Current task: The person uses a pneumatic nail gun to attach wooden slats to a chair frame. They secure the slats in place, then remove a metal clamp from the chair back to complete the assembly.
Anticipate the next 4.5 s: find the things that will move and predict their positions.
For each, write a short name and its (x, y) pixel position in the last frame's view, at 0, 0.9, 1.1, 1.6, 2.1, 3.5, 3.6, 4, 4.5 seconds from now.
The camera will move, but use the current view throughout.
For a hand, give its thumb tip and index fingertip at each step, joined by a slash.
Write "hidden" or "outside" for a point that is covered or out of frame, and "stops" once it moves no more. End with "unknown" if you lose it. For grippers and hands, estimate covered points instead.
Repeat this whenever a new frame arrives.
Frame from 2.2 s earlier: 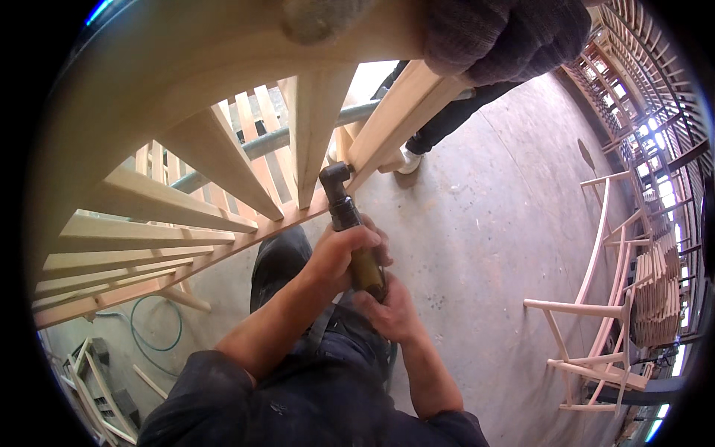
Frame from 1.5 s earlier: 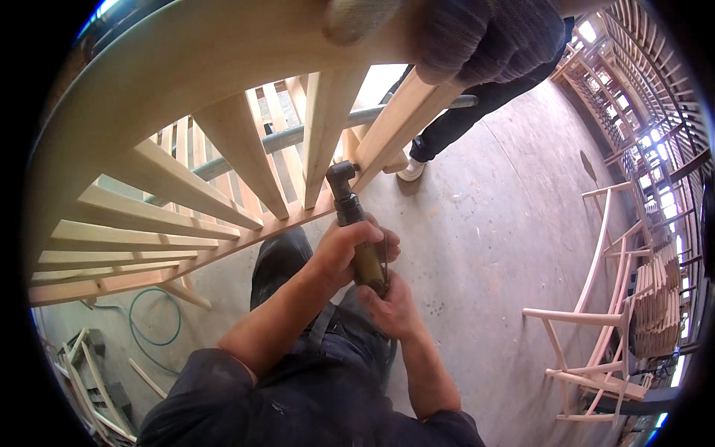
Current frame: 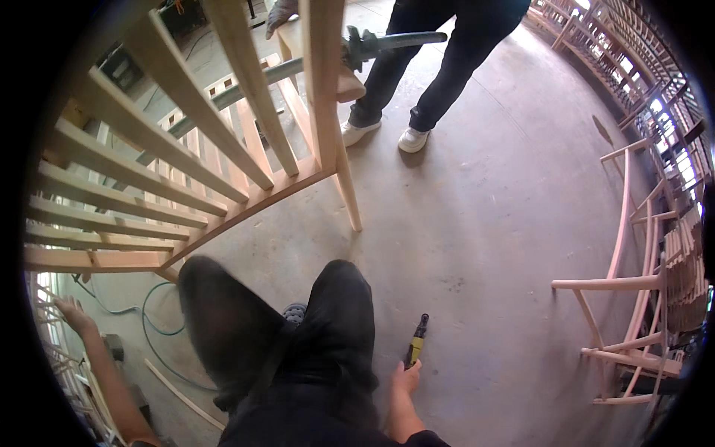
yellow and black pneumatic tool: (416, 346) (399, 348) stops
long metal pipe clamp: (229, 96) (229, 96) (229, 96) (128, 187) (123, 197) (122, 197) (121, 199) (104, 210) (99, 215)
left hand: (54, 298)/(59, 295) (80, 266)/(81, 265) (79, 272)/(82, 271) (77, 266)/(80, 257) (78, 267)/(84, 263) (78, 272)/(80, 273) (74, 269)/(79, 273) (67, 275)/(68, 280) (66, 262)/(64, 270)
right hand: (400, 362)/(415, 362) (374, 36)/(359, 67) (358, 75)/(368, 60) (365, 36)/(372, 41) (349, 35)/(364, 41) (338, 30)/(355, 40) (338, 29)/(354, 39) (340, 28)/(355, 41) (345, 25)/(356, 39)

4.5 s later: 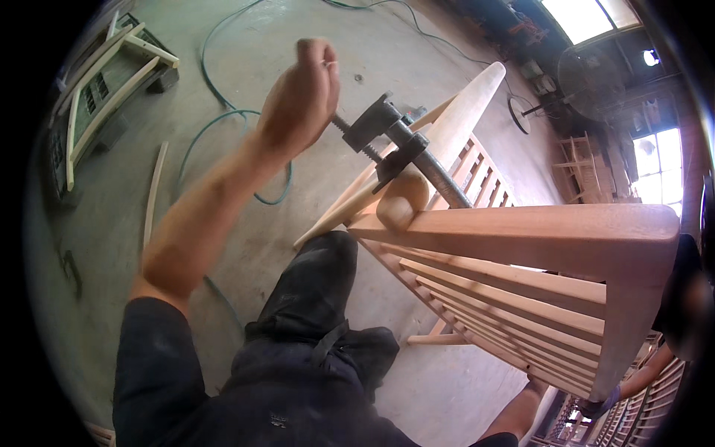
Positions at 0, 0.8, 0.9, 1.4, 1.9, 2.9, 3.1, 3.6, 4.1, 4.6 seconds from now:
long metal pipe clamp: (438, 179) (444, 170) (444, 170) (438, 175) (441, 178) (472, 284) stops
left hand: (336, 68)/(320, 60) (327, 174)/(333, 158) (317, 165)/(318, 137) (304, 95)/(321, 101) (305, 106)/(299, 98) (264, 83)/(263, 93) (445, 72)/(443, 67) (455, 108)/(455, 94) (454, 75)/(458, 56) outside
right hand: (560, 343)/(551, 339) (562, 339)/(554, 336) (561, 338)/(552, 334) (565, 335)/(555, 332) (566, 335)/(556, 333) (569, 345)/(559, 341) (569, 357)/(560, 351) (559, 350)/(552, 343) (536, 353)/(531, 341) (520, 339)/(535, 349)

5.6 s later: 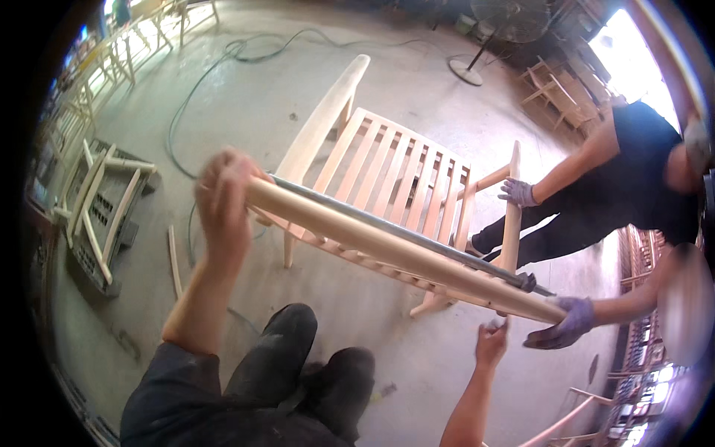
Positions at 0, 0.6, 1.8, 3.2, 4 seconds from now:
left hand: (240, 167)/(251, 180) (215, 195)/(229, 206) (268, 220)/(295, 220) (273, 227)/(293, 229) (377, 249)/(367, 242)
right hand: (478, 325)/(493, 318) (425, 241)/(423, 245) (436, 250)/(424, 257) (430, 252)/(420, 255) (414, 232)/(410, 247)

